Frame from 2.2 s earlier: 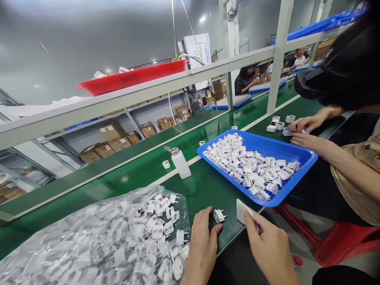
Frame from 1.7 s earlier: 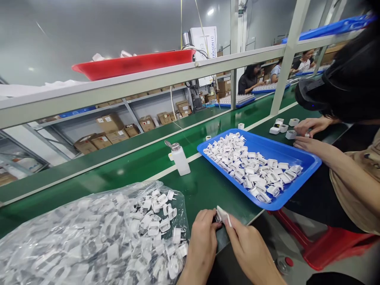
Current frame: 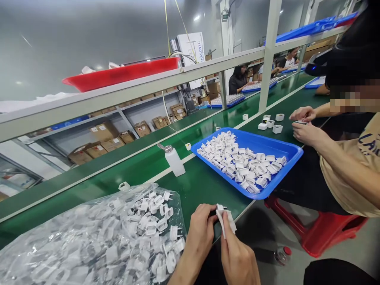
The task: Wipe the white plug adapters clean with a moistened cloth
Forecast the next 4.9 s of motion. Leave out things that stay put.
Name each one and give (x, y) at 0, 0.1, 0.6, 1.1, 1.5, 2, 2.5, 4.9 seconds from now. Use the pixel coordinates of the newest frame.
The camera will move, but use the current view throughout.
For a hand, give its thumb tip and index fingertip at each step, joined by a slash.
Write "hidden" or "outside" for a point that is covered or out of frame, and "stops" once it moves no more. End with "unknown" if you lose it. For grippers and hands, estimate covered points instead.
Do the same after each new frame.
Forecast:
white cloth: (227, 222) (224, 217) (219, 207) (260, 210) (256, 225) (263, 235) (273, 235) (293, 219)
white plug adapter: (219, 210) (217, 210) (216, 212) (219, 210) (239, 224) (247, 239) (262, 252) (245, 180)
left hand: (213, 215)/(221, 210) (212, 215)/(222, 210) (211, 216)/(220, 210) (222, 219)/(217, 201) (241, 225)/(239, 216) (254, 244)/(247, 223) (269, 256)/(260, 231) (251, 186)/(242, 172)
right hand: (225, 235)/(225, 214) (224, 234)/(223, 212) (224, 216)/(218, 200) (265, 212)/(255, 205) (265, 240)/(251, 214) (269, 239)/(244, 229) (285, 252)/(262, 223) (308, 220)/(285, 220)

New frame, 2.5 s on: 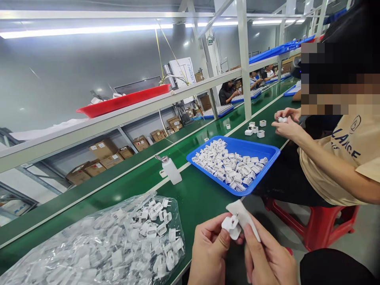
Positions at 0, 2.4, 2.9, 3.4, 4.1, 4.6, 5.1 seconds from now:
white cloth: (243, 217) (268, 208) (258, 214) (250, 220) (227, 202) (221, 209) (216, 216)
white plug adapter: (231, 226) (228, 180) hidden hidden hidden hidden hidden
white plug adapter: hidden hidden (164, 220) (171, 222) (211, 208) (207, 211) (208, 213)
left hand: (233, 226)/(232, 214) (232, 184)/(226, 173) (164, 224)/(169, 214) (171, 226)/(175, 219) (206, 212)/(210, 202) (202, 213)/(210, 208) (202, 218)/(212, 211)
right hand: (247, 224)/(239, 211) (275, 206)/(264, 211) unknown

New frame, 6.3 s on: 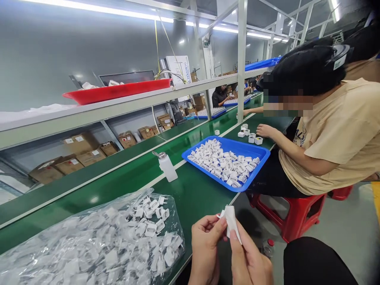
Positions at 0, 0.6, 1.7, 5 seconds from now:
white cloth: (231, 222) (234, 223) (243, 224) (203, 198)
white plug adapter: (222, 217) (224, 226) (232, 234) hidden
left hand: (225, 217)/(225, 220) (220, 225)/(223, 232) (234, 234)/(232, 227) (226, 241)/(227, 243)
right hand: (233, 233)/(227, 215) (239, 244)/(239, 215) (256, 236)/(244, 222) (201, 196)/(206, 197)

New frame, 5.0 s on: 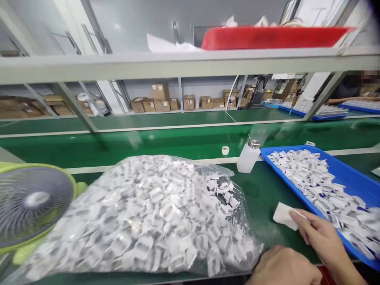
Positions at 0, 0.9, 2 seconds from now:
white cloth: (286, 215) (287, 209) (347, 246)
left hand: outside (256, 205)/(247, 195) (303, 223)/(289, 203)
right hand: (288, 213)/(286, 215) (290, 205)/(284, 207) (362, 257)/(334, 240)

